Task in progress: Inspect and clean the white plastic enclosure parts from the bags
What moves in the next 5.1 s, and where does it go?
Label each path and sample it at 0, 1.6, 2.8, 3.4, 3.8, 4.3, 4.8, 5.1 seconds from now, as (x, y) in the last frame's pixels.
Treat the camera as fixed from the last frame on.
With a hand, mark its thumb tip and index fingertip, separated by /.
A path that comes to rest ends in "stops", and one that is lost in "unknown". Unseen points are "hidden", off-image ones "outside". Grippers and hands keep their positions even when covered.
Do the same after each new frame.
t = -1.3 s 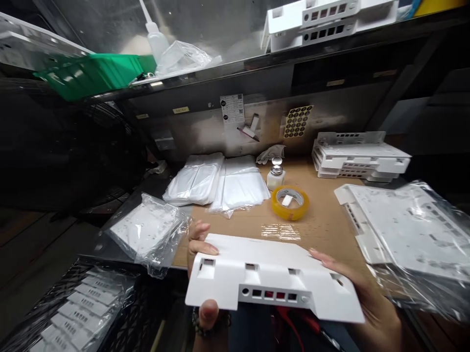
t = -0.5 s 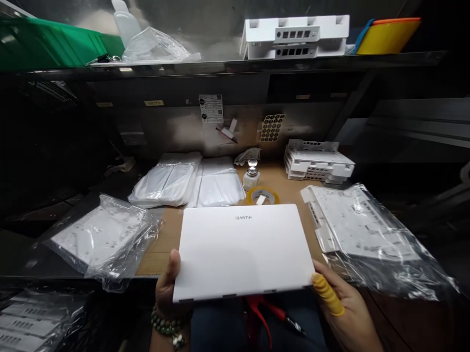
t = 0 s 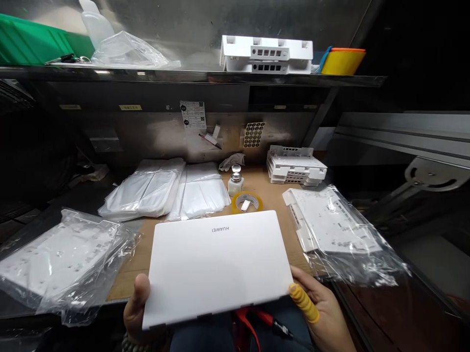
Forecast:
white plastic enclosure cover: (219, 266) (173, 236) (200, 242) (180, 228) (183, 232) (197, 230) (197, 235) (199, 234)
small white cleaning wipe: (245, 205) (244, 204) (237, 169) (235, 171) (207, 202) (214, 218) (206, 237) (211, 229)
left hand: (136, 275)/(168, 268) (150, 256)/(147, 254) (193, 270)/(203, 251) (177, 251)/(176, 237) (180, 256)/(185, 241) (193, 258)/(203, 241) (193, 258)/(203, 245) (194, 258)/(204, 245)
right hand: (286, 287)/(280, 261) (253, 205)/(246, 204) (238, 174)/(239, 173) (233, 176)/(236, 174) (214, 203)/(210, 201) (219, 228)/(212, 226) stops

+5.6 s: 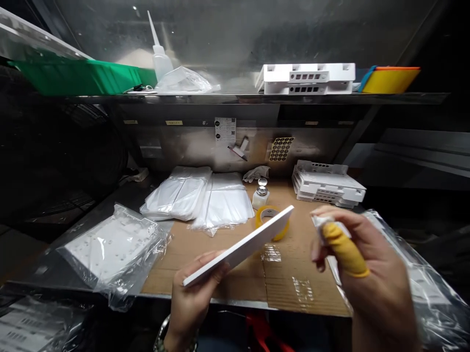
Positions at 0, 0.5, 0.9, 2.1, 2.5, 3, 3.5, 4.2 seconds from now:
white plastic enclosure cover: (239, 245) (255, 235) (241, 241) (227, 246) (211, 257) (214, 263) (221, 256) (237, 240)
small white cleaning wipe: (320, 224) (281, 252) (255, 277) (238, 288) (276, 256) (297, 240) (282, 218) (255, 232)
left hand: (228, 263)/(226, 257) (176, 238)/(198, 218) (217, 231)/(234, 222) (209, 241)/(212, 227) (175, 258)/(177, 227) (175, 267)/(184, 237) unknown
right hand: (324, 230)/(320, 216) (285, 259)/(278, 248) (265, 290)/(255, 272) (250, 296)/(239, 289) (299, 269)/(284, 252) (303, 250)/(296, 239) (295, 222)/(286, 214) (261, 246)/(258, 238)

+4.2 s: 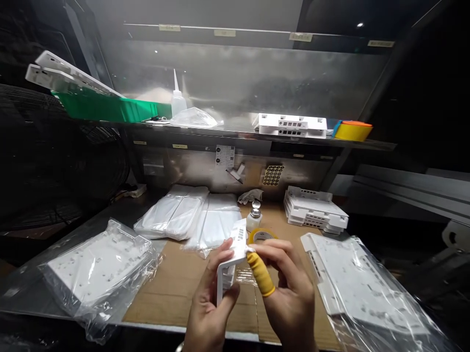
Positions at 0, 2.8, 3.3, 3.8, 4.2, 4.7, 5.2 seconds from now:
white plastic enclosure cover: (232, 258) hidden hidden (266, 311) (317, 304) (303, 293) (254, 256)
small white cleaning wipe: (249, 251) (268, 246) stops

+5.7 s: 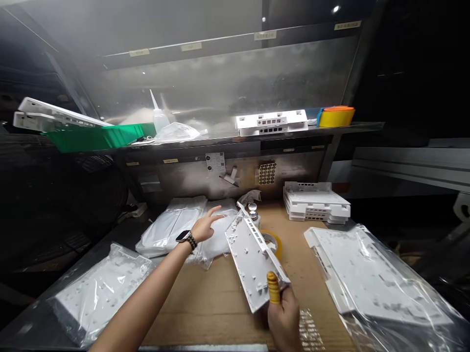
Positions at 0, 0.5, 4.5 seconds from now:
white plastic enclosure cover: (254, 258) (248, 272) (369, 275)
clear plastic bag: (217, 233) (222, 230) (390, 297)
left hand: (218, 228)/(226, 215) (225, 224)/(239, 216) (153, 306)/(163, 285)
right hand: (266, 277)/(265, 269) (261, 285)/(259, 270) (294, 328)/(284, 301)

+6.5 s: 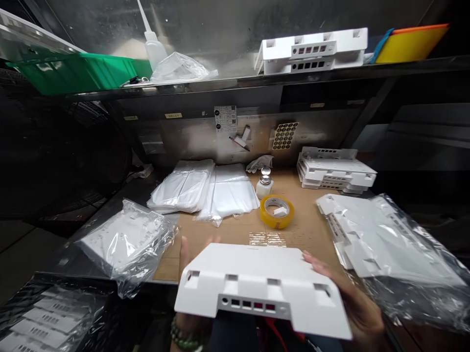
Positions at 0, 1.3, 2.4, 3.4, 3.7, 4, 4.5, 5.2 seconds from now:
white plastic enclosure cover: (261, 286) (205, 257) (220, 251) (246, 259) (238, 265) (245, 265) (251, 265) (242, 252)
small white cleaning wipe: (280, 210) (264, 234) (314, 236) (308, 241) (317, 244) (318, 244) (318, 250) (311, 247)
left hand: (196, 253)/(191, 235) (174, 272)/(172, 245) (177, 254)/(184, 235) (178, 260)/(214, 241) (203, 261)/(204, 252) (214, 277)/(218, 273) (217, 283)/(222, 276) (200, 253)/(219, 227)
right hand: (329, 291)/(319, 268) (271, 241)/(268, 231) (315, 241)/(321, 229) (297, 254)/(301, 239) (317, 251)/(318, 241) (324, 244)/(311, 241) (317, 249)/(312, 242) (313, 261)/(309, 247)

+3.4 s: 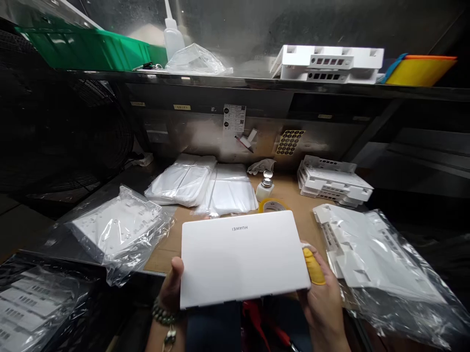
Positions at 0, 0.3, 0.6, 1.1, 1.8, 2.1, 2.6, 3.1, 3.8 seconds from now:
white plastic enclosure cover: (242, 258) (235, 263) (243, 264) (249, 265) (240, 251) (230, 245) (223, 243) (208, 239) (207, 249)
small white cleaning wipe: (305, 246) (314, 251) (315, 251) (315, 256) (309, 253) (216, 279) (194, 290) (282, 251) (272, 262)
left hand: (175, 252)/(212, 238) (200, 256)/(201, 247) (210, 273)/(215, 269) (214, 280)/(219, 272) (198, 247)/(218, 224) (202, 254)/(203, 217) (204, 242)/(191, 219) (162, 263)/(168, 216) (168, 260)/(170, 219)
right hand: (293, 258)/(298, 244) (313, 257)/(315, 248) (322, 250)/(308, 247) (315, 255)/(308, 248) (308, 267)/(305, 252) (227, 292)/(216, 272) (204, 295)/(193, 291) (300, 271)/(286, 253) (288, 269)/(274, 261)

